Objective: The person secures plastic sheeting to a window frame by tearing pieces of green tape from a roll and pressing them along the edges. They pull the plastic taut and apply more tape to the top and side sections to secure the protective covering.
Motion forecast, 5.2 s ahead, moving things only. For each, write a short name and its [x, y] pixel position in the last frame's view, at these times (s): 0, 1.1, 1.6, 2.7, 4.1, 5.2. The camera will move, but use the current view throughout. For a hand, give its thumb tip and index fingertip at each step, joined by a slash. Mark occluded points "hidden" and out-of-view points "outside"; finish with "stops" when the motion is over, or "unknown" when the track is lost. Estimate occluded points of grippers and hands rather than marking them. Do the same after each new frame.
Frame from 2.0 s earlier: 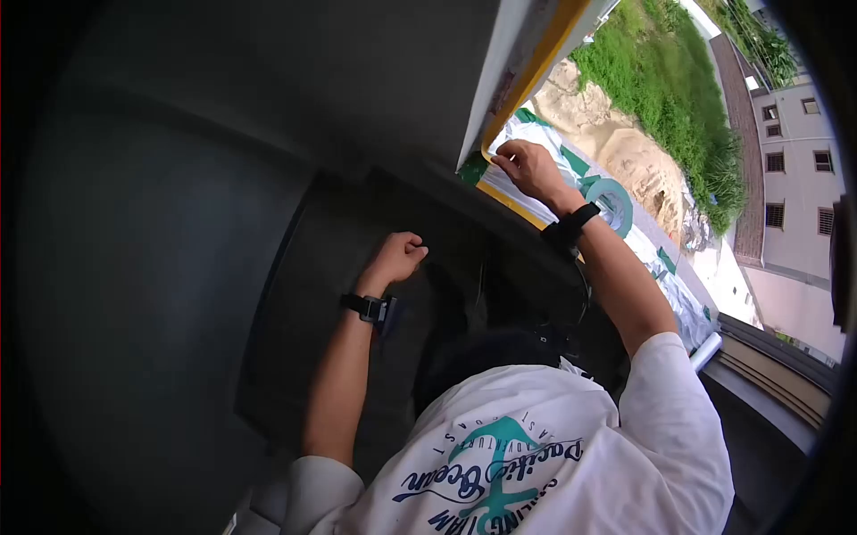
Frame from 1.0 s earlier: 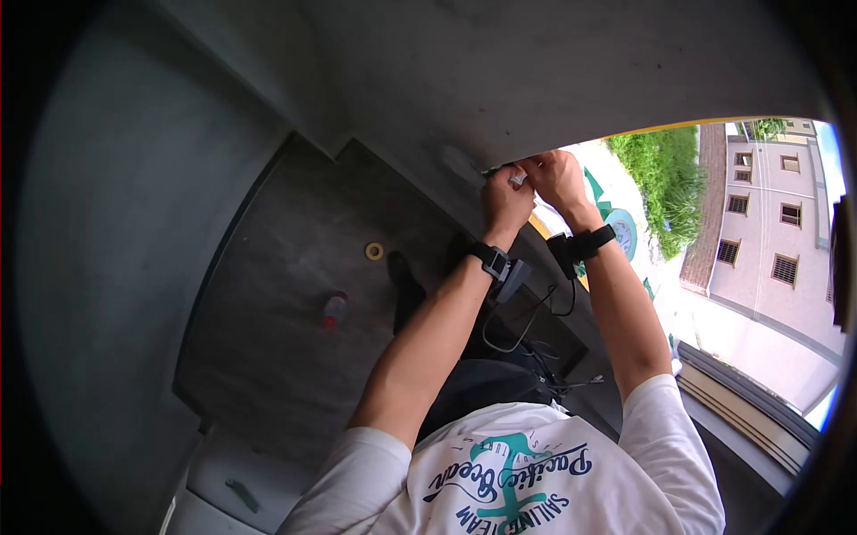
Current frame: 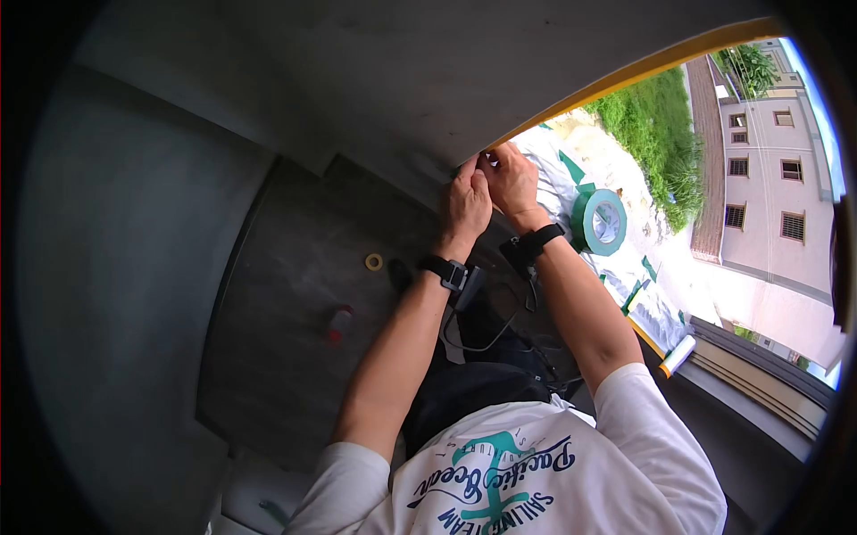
left hand: [478, 168]/[481, 146] [480, 169]/[478, 150] [484, 180]/[480, 157] [504, 172]/[500, 158] [495, 191]/[481, 161] [617, 240]/[615, 224]
right hand: [483, 158]/[485, 149] [491, 160]/[488, 159] [499, 164]/[500, 161] [498, 165]/[517, 174] [624, 242]/[621, 240] [614, 247]/[616, 239]

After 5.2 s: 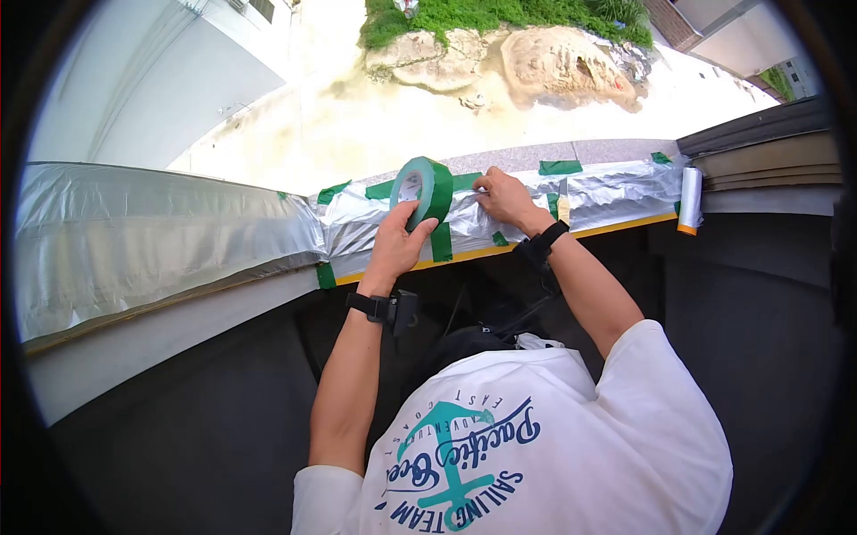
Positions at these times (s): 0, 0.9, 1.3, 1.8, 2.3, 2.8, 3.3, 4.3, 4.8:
green tape roll: [422, 195] [400, 271] [377, 302] [365, 318] [364, 340] [362, 353] [368, 356] [378, 361] [399, 350]
left hand: [433, 221]/[425, 206] [409, 319]/[402, 295] [386, 346]/[380, 320] [373, 366]/[364, 343] [359, 355]/[347, 330] [360, 370]/[355, 335] [349, 361]/[354, 352] [361, 356]/[368, 356] [386, 331]/[396, 332]
right hand: [478, 198]/[477, 188] [429, 252]/[430, 247] [400, 294]/[407, 288] [385, 307]/[386, 302] [375, 335]/[376, 329] [381, 316]/[371, 294] [370, 318]/[350, 291] [379, 356]/[374, 347] [411, 345]/[409, 334]

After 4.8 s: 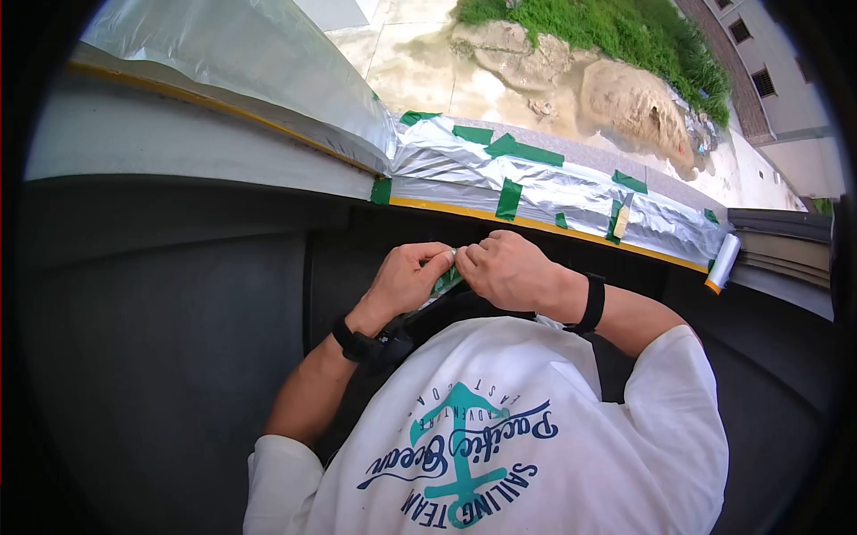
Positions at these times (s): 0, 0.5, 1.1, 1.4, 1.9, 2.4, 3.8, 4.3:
green tape roll: [443, 282] [466, 196] [530, 179] [526, 204] stops
piece of green tape: hidden [621, 157] [551, 133] [486, 133] [436, 177] [415, 216] [388, 173] [390, 171]
left hand: [447, 254]/[452, 261] [508, 230]/[512, 168] [557, 216]/[565, 187] [472, 170]/[470, 158] [421, 193]/[420, 199] [402, 230]/[393, 235] [381, 180]/[380, 189] [378, 178]/[382, 185]
right hand: [470, 275]/[471, 264] [620, 147]/[616, 136] [566, 117]/[546, 114] [510, 113]/[480, 111] [474, 164]/[452, 140] [426, 182]/[420, 191] [392, 162]/[395, 158] [389, 167]/[393, 158]

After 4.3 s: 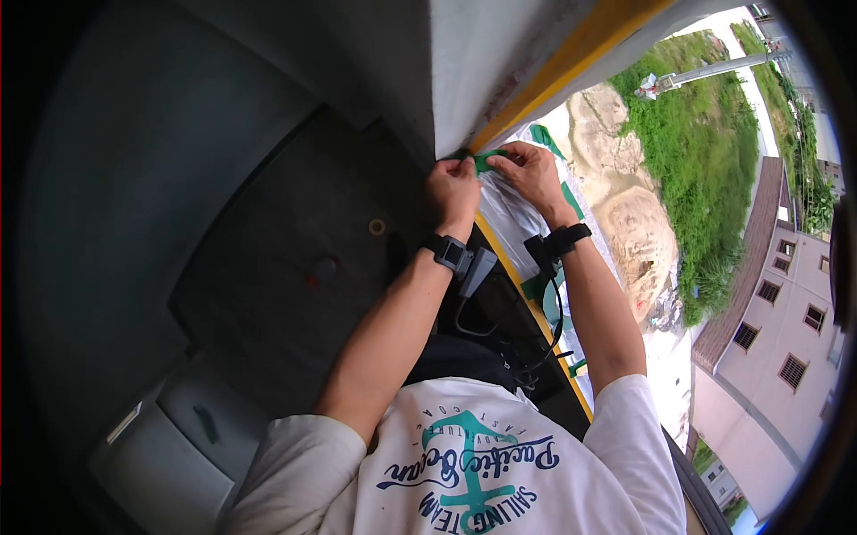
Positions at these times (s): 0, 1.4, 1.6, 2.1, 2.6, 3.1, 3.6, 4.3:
left hand: [469, 156]/[464, 163] [464, 159]/[459, 166] [467, 156]/[460, 165] [466, 160]/[460, 164] [466, 158]/[455, 167] [464, 166]/[458, 175] [487, 165]/[478, 167] [486, 158]/[479, 163]

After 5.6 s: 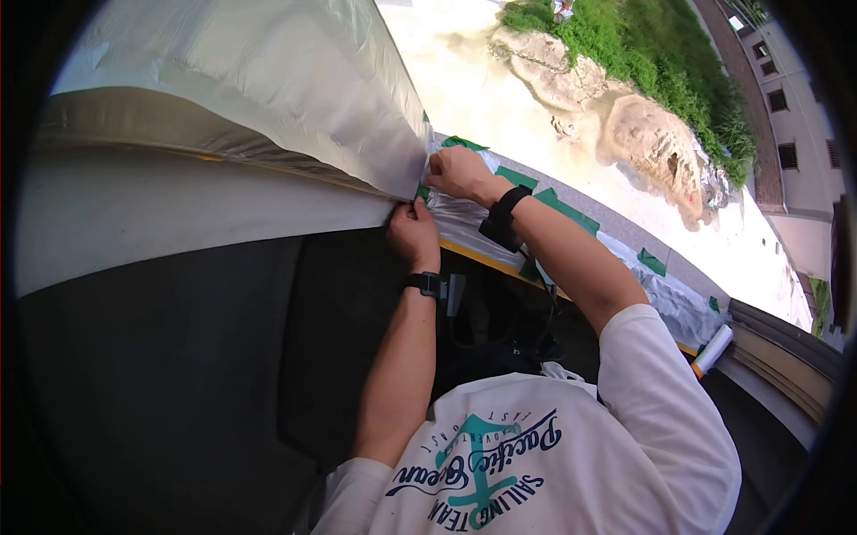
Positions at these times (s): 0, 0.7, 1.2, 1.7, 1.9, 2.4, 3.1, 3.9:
green tape roll: [541, 272] [568, 261] [568, 247] [588, 233] [582, 248] [537, 280] [502, 297] [504, 327]
left hand: [419, 198]/[417, 207] [537, 287]/[548, 262] [556, 288]/[562, 268] [574, 278]/[579, 251] [566, 295]/[570, 265] [522, 323]/[533, 268] [529, 307]/[536, 289] [518, 341]/[522, 324]
right hand: [431, 180]/[441, 174] [590, 236]/[592, 239] [583, 293]/[589, 285] [610, 291]/[622, 281] [608, 288]/[635, 257] [568, 288]/[575, 288] [618, 311]/[623, 305] [536, 349]/[539, 327]

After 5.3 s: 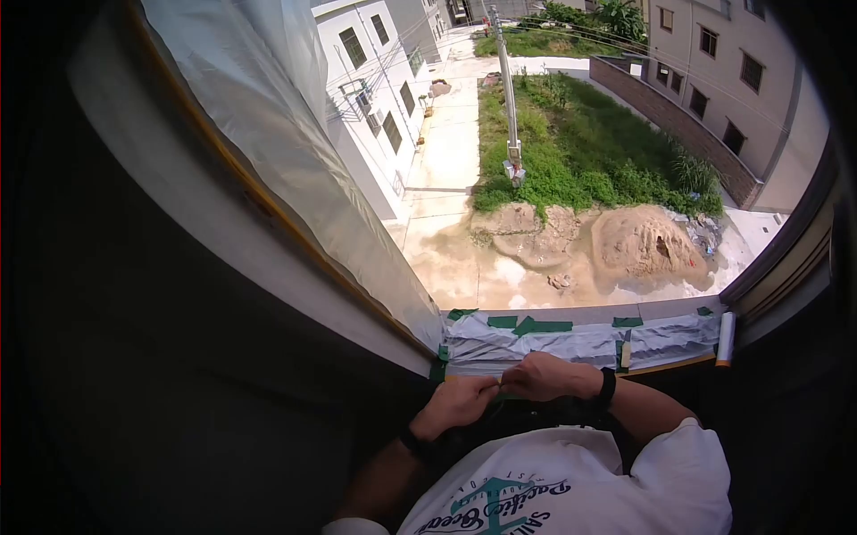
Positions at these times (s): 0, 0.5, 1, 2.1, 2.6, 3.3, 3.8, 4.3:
green tape roll: hidden [493, 423] [473, 396] [515, 338] stops
piece of green tape: hidden hidden hidden [621, 353] [592, 366] [474, 378] [406, 334] [438, 291]
left hand: [495, 389]/[494, 386] [502, 400]/[507, 406] [480, 369]/[485, 376] [549, 343]/[535, 314] [553, 363]/[541, 337] [464, 373]/[463, 366] [381, 332]/[390, 322] [451, 327]/[414, 281]
right hand: [506, 391]/[509, 386] [517, 408]/[525, 404] [539, 425]/[549, 421] [618, 353]/[622, 350] [596, 370]/[593, 357] [491, 392]/[472, 357] [461, 370]/[453, 302] [466, 307]/[480, 297]

